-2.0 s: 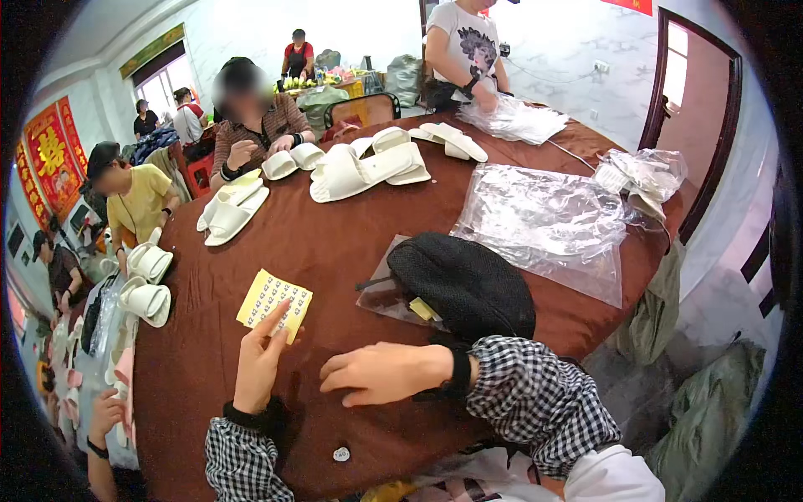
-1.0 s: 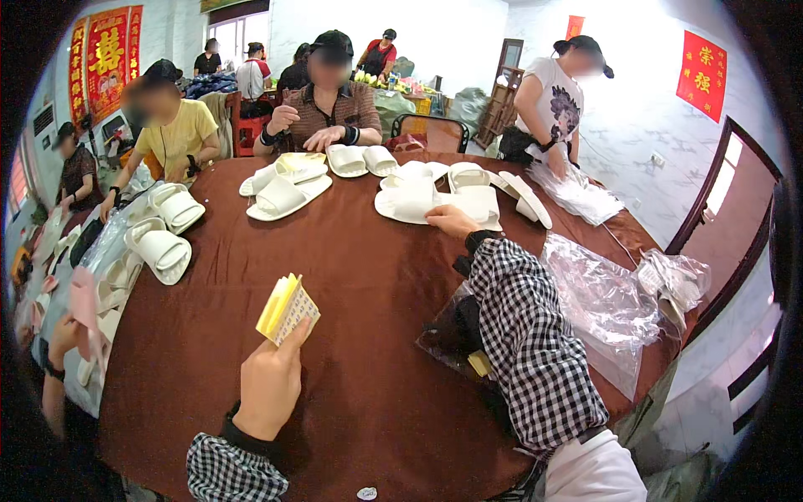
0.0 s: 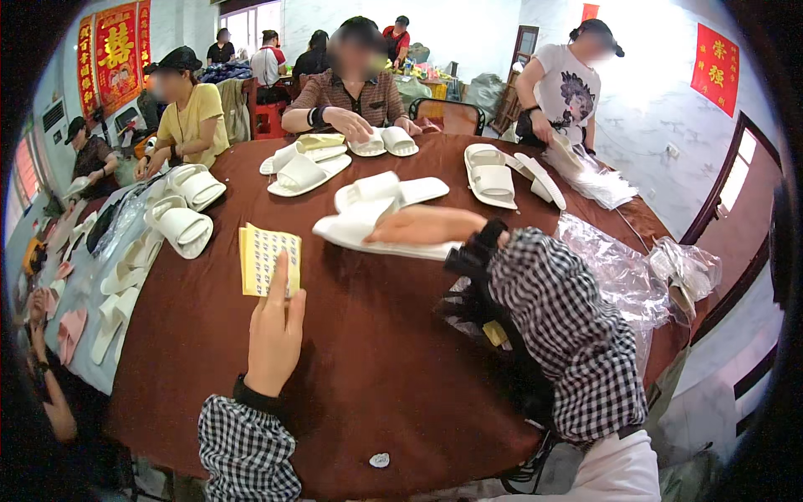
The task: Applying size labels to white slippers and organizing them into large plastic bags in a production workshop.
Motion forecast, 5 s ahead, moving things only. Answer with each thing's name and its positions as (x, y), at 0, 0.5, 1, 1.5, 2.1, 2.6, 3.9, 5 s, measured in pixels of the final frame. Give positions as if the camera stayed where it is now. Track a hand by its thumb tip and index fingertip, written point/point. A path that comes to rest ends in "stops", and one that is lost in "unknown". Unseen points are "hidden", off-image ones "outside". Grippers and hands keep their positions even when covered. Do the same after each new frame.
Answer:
stack of yellow size sticker sheets: (270, 261) (262, 274) (222, 267) (265, 259) (266, 277) (315, 264) (333, 287) (336, 288)
white slipper: (379, 233) (333, 363) (301, 344) (331, 352) (337, 351) (368, 352) (367, 360) (367, 360)
white slipper: (391, 192) (328, 260) (335, 276) (373, 293) (417, 334) (433, 336) stops
left hand: (297, 300)/(284, 262) (323, 348)/(270, 270) (282, 319)/(234, 264) (320, 325)/(276, 260) (310, 341)/(277, 274) (344, 339)/(325, 268) (336, 308)/(355, 287) (341, 312)/(357, 287)
right hand: (374, 238)/(370, 243) (364, 246)/(354, 246) (356, 280)/(357, 255) (388, 277)/(387, 237) (444, 306)/(430, 273) (460, 310)/(448, 271) (385, 360)/(376, 355) (442, 337)/(442, 326)

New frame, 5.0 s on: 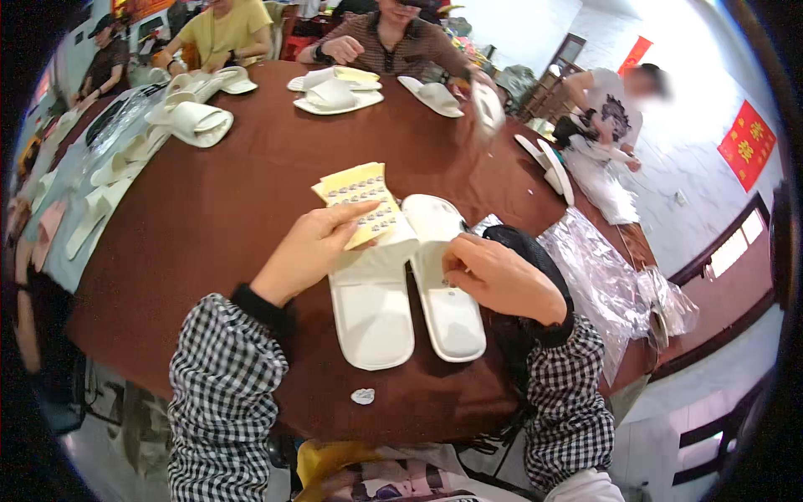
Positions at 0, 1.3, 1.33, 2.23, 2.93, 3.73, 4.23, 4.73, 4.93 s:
right hand: (454, 276)/(457, 267) (451, 285)/(455, 278) (451, 285)/(454, 278) (468, 311)/(451, 293) (474, 329)/(454, 298) (470, 324)/(454, 297) (464, 324)/(456, 297) (464, 322)/(456, 297) (467, 313)/(464, 286)

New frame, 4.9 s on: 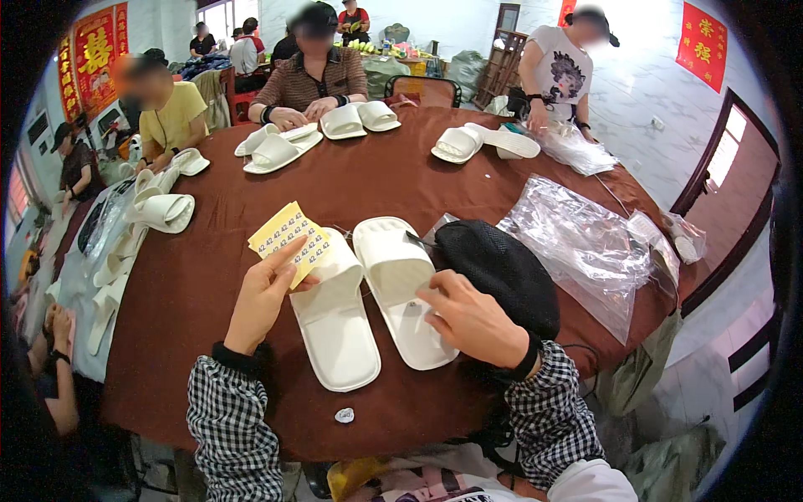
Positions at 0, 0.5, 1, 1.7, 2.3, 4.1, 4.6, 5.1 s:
stack of yellow size sticker sheets: (290, 241) (284, 246) (246, 235) (292, 264) (232, 272) (157, 252) stops
white slipper: (334, 311) (328, 310) (261, 304) (221, 291) (192, 287) hidden hidden hidden
white slipper: (404, 291) (400, 295) (318, 298) (291, 283) (248, 281) hidden hidden hidden
white slipper: hidden hidden hidden hidden hidden (654, 245) (656, 244) (704, 226)
white slipper: hidden hidden hidden hidden hidden (654, 261) (649, 251) (680, 261)
clear plastic bag: hidden hidden hidden hidden hidden (652, 247) (654, 240) (695, 234)
left hand: (292, 266)/(305, 242) (302, 287)/(300, 243) (279, 280)/(257, 227) (315, 329)/(301, 288) (257, 325)/(238, 270) (188, 271)/(160, 247) stops
right hand: (433, 319)/(423, 294) (419, 329)/(417, 288) (337, 319)/(350, 293) (335, 312)/(331, 314) (364, 331)/(353, 321) (661, 289)/(663, 285) (663, 265)/(664, 266) (731, 228)/(728, 219)

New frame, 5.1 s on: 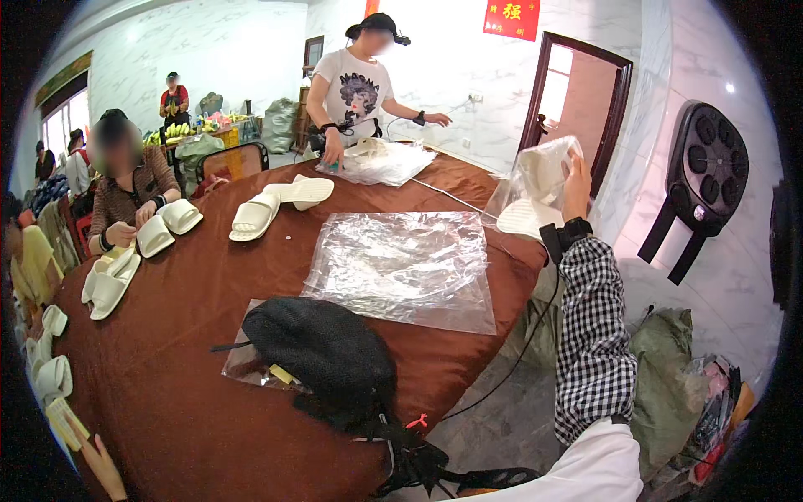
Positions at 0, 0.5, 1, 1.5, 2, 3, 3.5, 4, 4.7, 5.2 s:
stack of yellow size sticker sheets: (66, 424) (86, 402) (116, 392) (110, 388) (63, 411) (197, 374) (110, 350) (56, 389) (129, 408) (248, 446)
white slipper: (542, 173) (333, 72) (193, 364) (186, 372) (202, 349) (209, 360) (147, 344) (95, 370) (153, 396) (203, 417)
white slipper: (529, 218) (276, 216) (231, 426) (211, 381) (106, 300) (204, 288) (163, 285) (122, 306) (104, 351) (111, 369)
clear plastic bag: (534, 186) (295, 145) (179, 419) (146, 410) (132, 208) (397, 260) (371, 248) (359, 278) stops
clear plastic bag: hidden hidden (213, 274) (152, 366) (152, 366) (152, 366) (152, 366) (156, 357) (383, 203) (327, 256)
left hand: (92, 439)/(66, 419) (130, 427)/(87, 391) (141, 423)/(130, 398) (143, 420)/(124, 403) (105, 418)/(63, 394) (220, 428)/(195, 376) (146, 384)/(132, 353) (84, 406)/(78, 393) (157, 441)/(148, 412) (256, 484)/(248, 446)
right hand: (576, 158)/(569, 150) (490, 53)/(478, 22) (224, 332)/(222, 320) (131, 453)/(105, 422) (183, 20)/(189, 8) (447, 286)/(447, 247) (407, 271)/(400, 250) (206, 381)/(204, 373) (434, 234)/(419, 230) (348, 291)/(322, 263)

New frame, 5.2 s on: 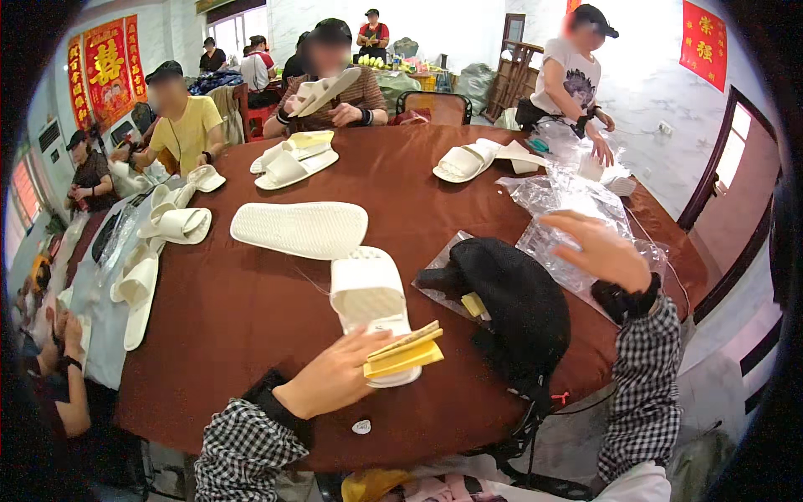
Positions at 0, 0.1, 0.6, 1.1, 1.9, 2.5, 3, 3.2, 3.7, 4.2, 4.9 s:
stack of yellow size sticker sheets: (403, 351) (394, 335) (272, 220) (223, 240) (272, 252) (258, 264) (352, 288) (355, 291) (357, 291) (328, 270) (293, 262)
white slipper: (374, 310) (376, 315) (384, 318) (395, 301) (384, 304) (395, 309) (400, 302) stops
white slipper: (299, 230) (299, 230) (302, 230) (275, 250) (318, 309) (332, 321) stops
yellow sheet of size 45 stickers: hidden hidden hidden hidden hidden hidden hidden hidden hidden (354, 291) (373, 260)
left hand: (383, 389)/(404, 352) (380, 396)/(397, 347) (268, 262)/(274, 228) (241, 252)/(247, 249) (301, 302)/(288, 269) (273, 289)/(273, 278) (350, 311)/(357, 272) (356, 317)/(361, 268) (360, 323)/(343, 255) (338, 302)/(345, 270) (294, 278)/(305, 258)
right hand: (559, 255)/(546, 223) (508, 284)/(494, 250) (405, 303)/(379, 271) (421, 285)/(407, 255) (410, 298)/(394, 258) (424, 296)/(400, 262) (390, 290)/(375, 245) (386, 298)/(378, 238) (391, 293)/(374, 254) (386, 295)/(377, 248) (403, 284)/(389, 241)

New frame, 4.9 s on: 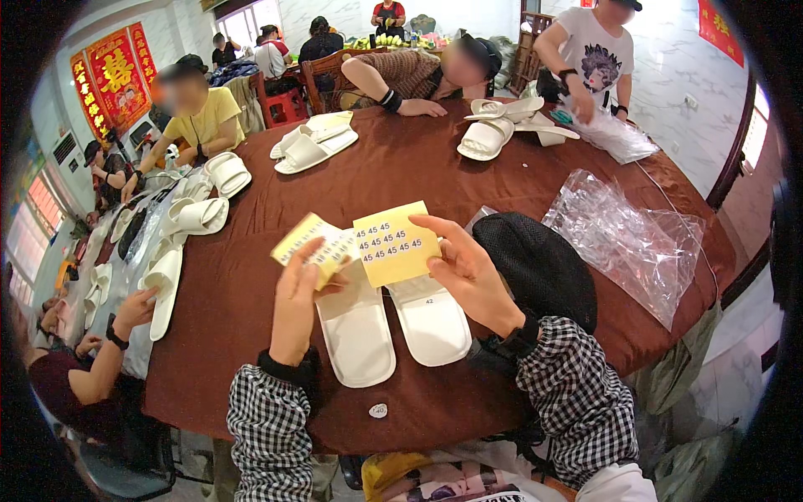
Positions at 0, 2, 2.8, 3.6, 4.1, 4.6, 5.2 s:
stack of yellow size sticker sheets: (314, 248) (380, 285) (380, 282) (361, 267) (304, 240) stops
yellow sheet of size 45 stickers: (397, 243) (380, 281) (380, 280) (358, 266) (300, 242) stops
left hand: (315, 265)/(326, 243) (377, 296)/(377, 265) (376, 293)/(378, 270) (353, 276)/(353, 254) (291, 249)/(292, 228) stops
right hand: (430, 268)/(413, 222) (417, 276)/(406, 254) (417, 279)/(412, 268) (418, 283)/(419, 274) (367, 311)/(373, 306) stops

